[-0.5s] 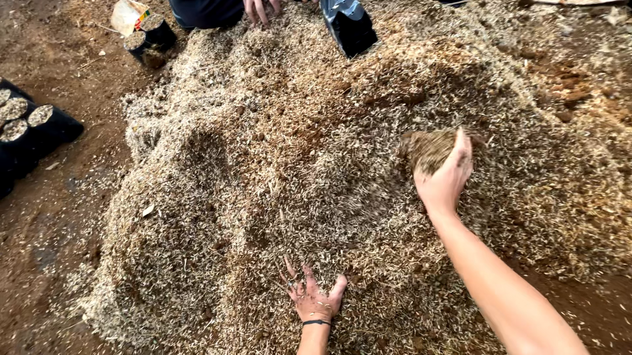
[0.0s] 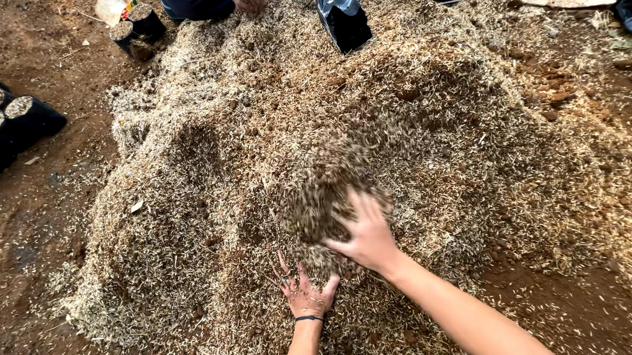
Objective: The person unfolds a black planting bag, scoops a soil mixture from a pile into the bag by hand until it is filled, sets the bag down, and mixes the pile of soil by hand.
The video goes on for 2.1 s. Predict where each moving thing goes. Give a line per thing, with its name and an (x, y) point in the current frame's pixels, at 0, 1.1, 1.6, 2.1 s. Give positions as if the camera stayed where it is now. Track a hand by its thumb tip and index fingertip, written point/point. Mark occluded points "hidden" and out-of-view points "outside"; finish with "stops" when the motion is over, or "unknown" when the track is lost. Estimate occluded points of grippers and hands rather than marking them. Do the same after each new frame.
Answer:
soil and rice husk mixture: (331, 202) (425, 213) (373, 132) (385, 207)
left hand: (338, 278)/(296, 265) (331, 287)/(319, 273) (331, 283)/(313, 275) (310, 279)/(256, 265)
right hand: (325, 240)/(330, 198) (414, 244)/(395, 202) (345, 162)/(384, 127) (509, 226)/(555, 214)

